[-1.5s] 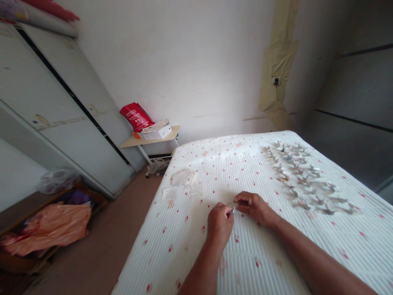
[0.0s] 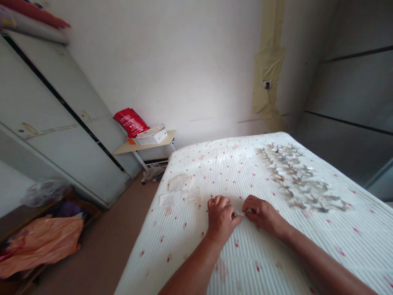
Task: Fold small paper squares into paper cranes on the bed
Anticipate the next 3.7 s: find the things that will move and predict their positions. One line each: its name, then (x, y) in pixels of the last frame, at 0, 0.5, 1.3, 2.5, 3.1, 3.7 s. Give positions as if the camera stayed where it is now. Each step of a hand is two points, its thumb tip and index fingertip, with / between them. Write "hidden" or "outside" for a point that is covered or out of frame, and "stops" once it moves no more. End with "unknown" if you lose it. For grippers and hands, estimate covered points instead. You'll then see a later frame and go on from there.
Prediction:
left hand: (241, 218)/(235, 217) (225, 212)/(237, 204) (234, 215)/(237, 211) (229, 212)/(232, 216) (229, 214)/(233, 211) (211, 217)/(216, 213)
right hand: (249, 213)/(245, 216) (250, 215)/(248, 217) (244, 215)/(240, 214) (241, 213)/(239, 217) (241, 214)/(238, 213) (265, 220)/(261, 220)

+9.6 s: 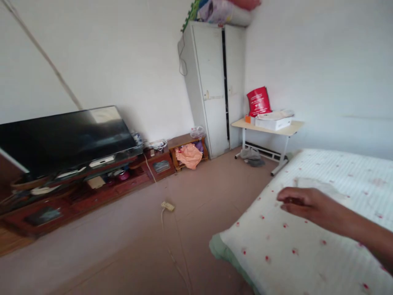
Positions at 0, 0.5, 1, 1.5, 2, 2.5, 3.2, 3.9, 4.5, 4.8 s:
black smartphone: hidden (290, 181) outside outside outside outside outside outside outside outside
right hand: (277, 200)/(276, 204) (313, 228)/(306, 226) outside outside outside outside outside outside outside outside

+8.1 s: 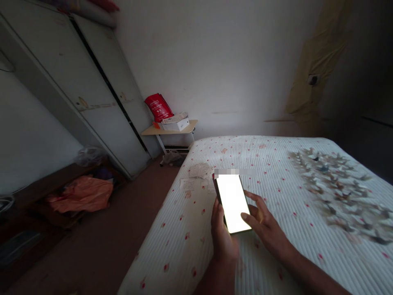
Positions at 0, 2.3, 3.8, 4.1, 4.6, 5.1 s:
black smartphone: (233, 202) hidden outside outside outside outside

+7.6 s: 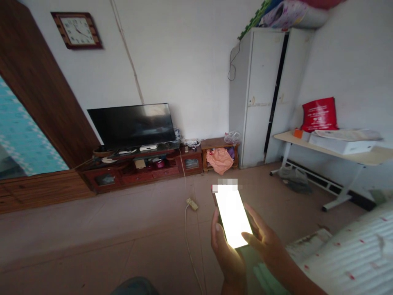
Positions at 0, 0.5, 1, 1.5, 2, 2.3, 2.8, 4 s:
black smartphone: (233, 216) (242, 218) (264, 208) (353, 226) outside outside outside outside
left hand: (217, 225)/(216, 210) (225, 224)/(225, 210) (247, 215)/(243, 202) (316, 220)/(307, 204) (380, 259)/(360, 237) outside/(380, 245) outside outside/(374, 246)
right hand: (245, 233)/(243, 205) (259, 249)/(253, 209) (286, 221)/(279, 199) (388, 264)/(382, 221) outside outside outside outside

